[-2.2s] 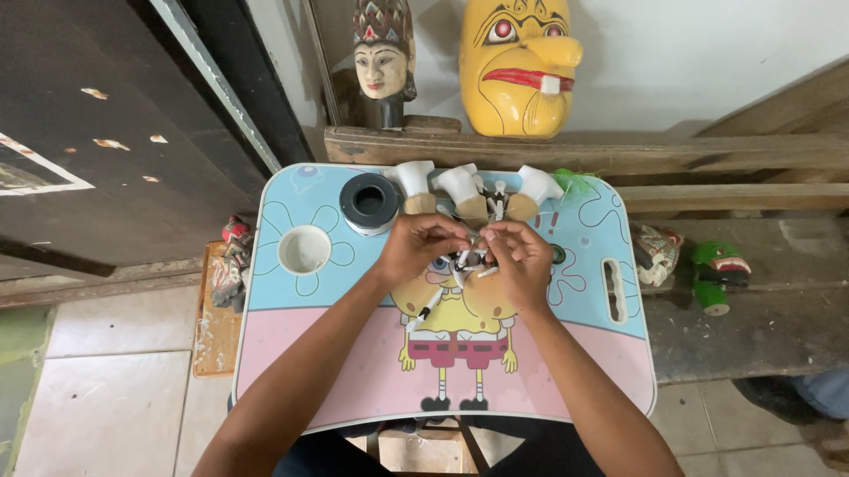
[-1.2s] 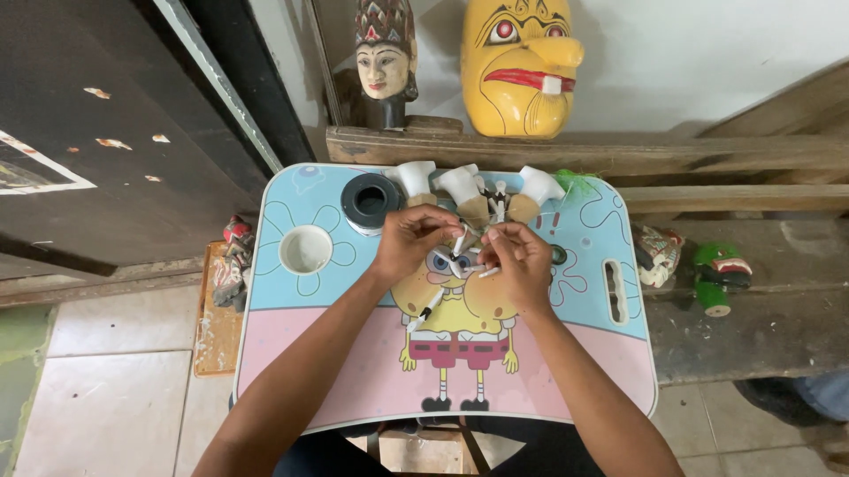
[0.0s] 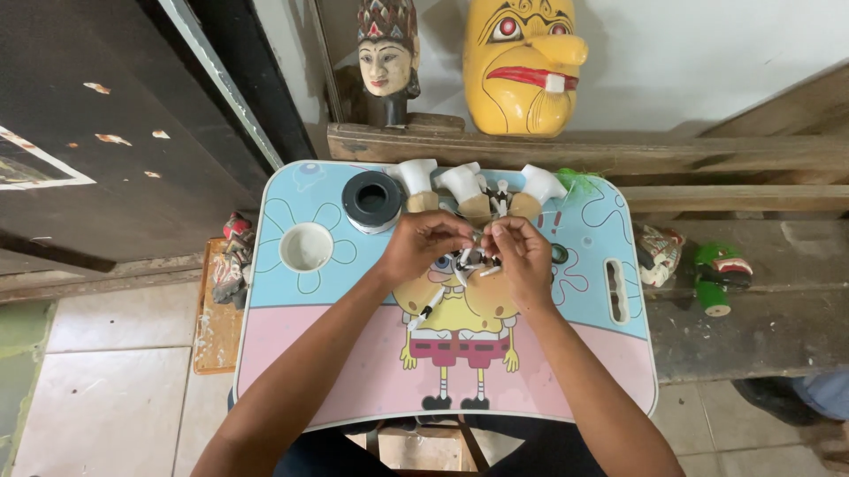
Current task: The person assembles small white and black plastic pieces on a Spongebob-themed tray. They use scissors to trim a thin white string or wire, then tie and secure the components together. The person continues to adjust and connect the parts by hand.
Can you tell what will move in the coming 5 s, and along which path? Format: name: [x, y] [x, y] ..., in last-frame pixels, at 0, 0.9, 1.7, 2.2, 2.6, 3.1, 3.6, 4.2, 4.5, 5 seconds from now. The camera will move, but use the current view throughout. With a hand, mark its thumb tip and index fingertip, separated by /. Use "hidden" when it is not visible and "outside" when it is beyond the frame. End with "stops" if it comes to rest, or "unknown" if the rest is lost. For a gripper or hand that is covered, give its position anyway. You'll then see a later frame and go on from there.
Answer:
right hand: [496, 229]/[493, 226] [500, 232]/[495, 230] [485, 238]/[488, 227] [489, 236]/[489, 230] [490, 234]/[486, 234] [499, 232]/[497, 233] [499, 235]/[498, 234] [495, 238]/[505, 230] [512, 218]/[512, 202] [494, 219]/[494, 217]

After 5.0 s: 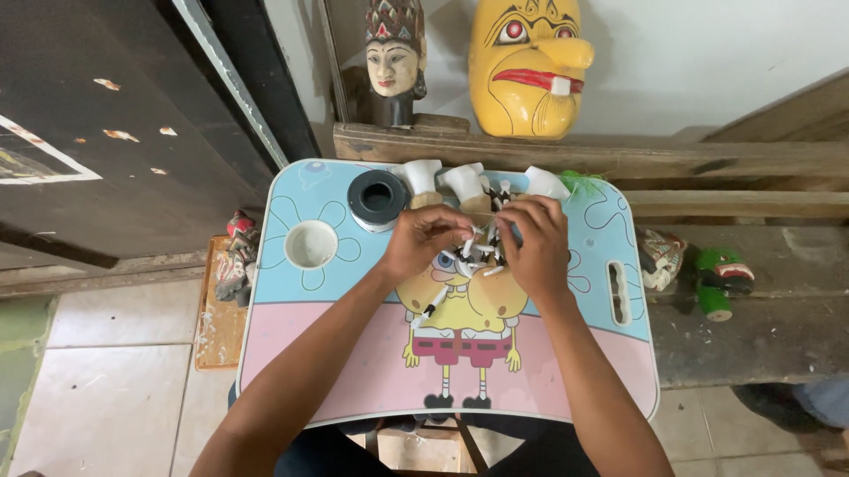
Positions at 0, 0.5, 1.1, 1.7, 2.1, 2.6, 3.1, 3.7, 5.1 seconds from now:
right hand: [497, 218]/[497, 216] [519, 230]/[517, 236] [522, 220]/[519, 213] [507, 226]/[505, 222] [507, 226]/[504, 221] [504, 228]/[501, 222] [497, 230]/[492, 224] [484, 238]/[481, 235] [474, 239]/[480, 225]

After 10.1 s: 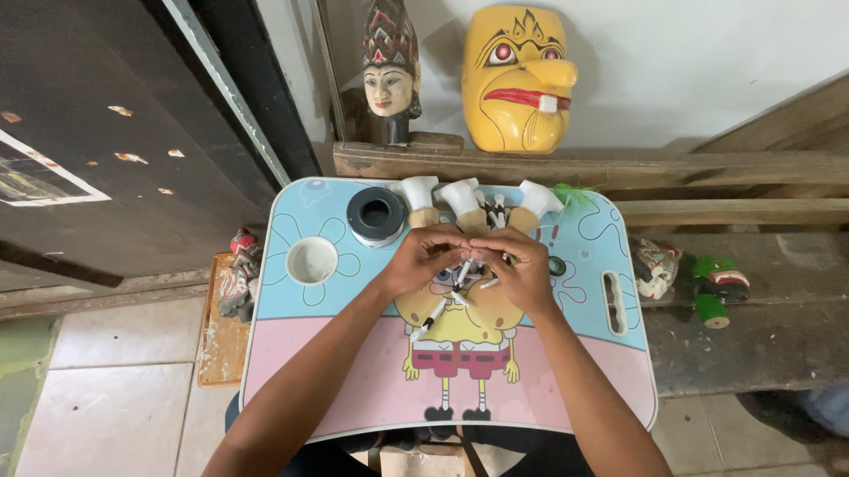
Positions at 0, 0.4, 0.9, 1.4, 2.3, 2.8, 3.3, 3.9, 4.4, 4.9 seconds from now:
small white and black jointed piece: [463, 272] [460, 277] [462, 274] [461, 275] [459, 263] [458, 261] [461, 253] stops
left hand: [467, 254]/[471, 250] [463, 257]/[468, 255] [468, 255]/[473, 232] [467, 259]/[474, 245] [458, 240]/[462, 237] [456, 235]/[459, 236] [451, 234]/[457, 234] [453, 234]/[456, 234] [459, 237]/[460, 234] [454, 233]/[458, 233]

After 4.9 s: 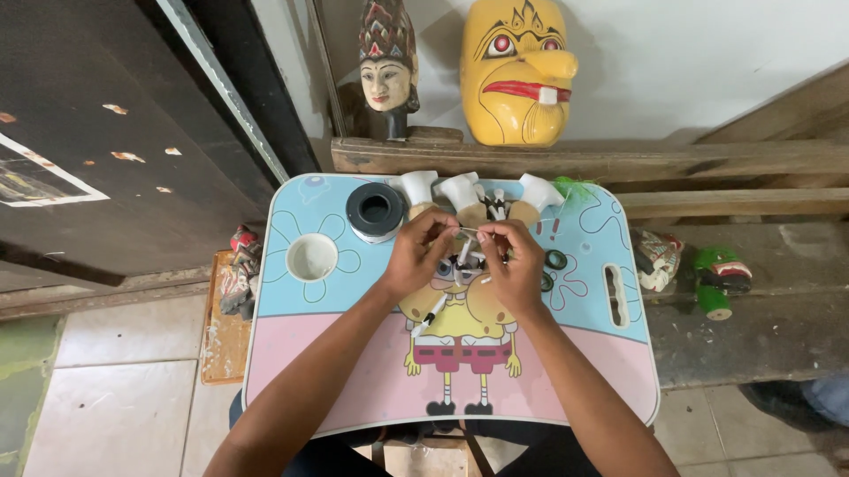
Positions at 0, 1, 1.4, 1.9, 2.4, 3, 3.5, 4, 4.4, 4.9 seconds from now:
left hand: [454, 229]/[458, 229] [462, 240]/[465, 236] [463, 241]/[466, 239] [452, 226]/[455, 225] [463, 241]/[467, 238] stops

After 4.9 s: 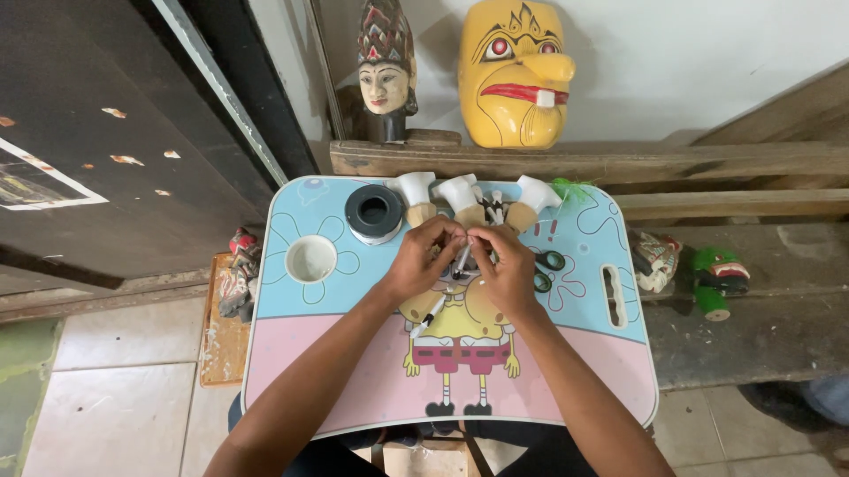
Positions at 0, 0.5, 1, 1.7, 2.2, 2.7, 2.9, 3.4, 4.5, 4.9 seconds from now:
small white and black jointed piece: [463, 258] [460, 263] [464, 266] [463, 267] [461, 267] [460, 264] [461, 263] [460, 264] [468, 247] [488, 227]
left hand: [463, 242]/[462, 240] [460, 240]/[461, 238] [463, 244]/[464, 239] [464, 245]/[467, 234] [463, 243]/[469, 238] [459, 235]/[465, 234] [458, 235]/[464, 233] [455, 229]/[459, 230] [461, 236]/[465, 229] [442, 226]/[448, 228]
right hand: [473, 236]/[467, 231] [469, 237]/[464, 236] [473, 242]/[467, 245] [474, 240]/[469, 238] [474, 243]/[471, 241] [472, 243]/[466, 235] [474, 246]/[464, 234] [469, 253]/[460, 231] [470, 246]/[488, 205] [496, 230]/[515, 195]

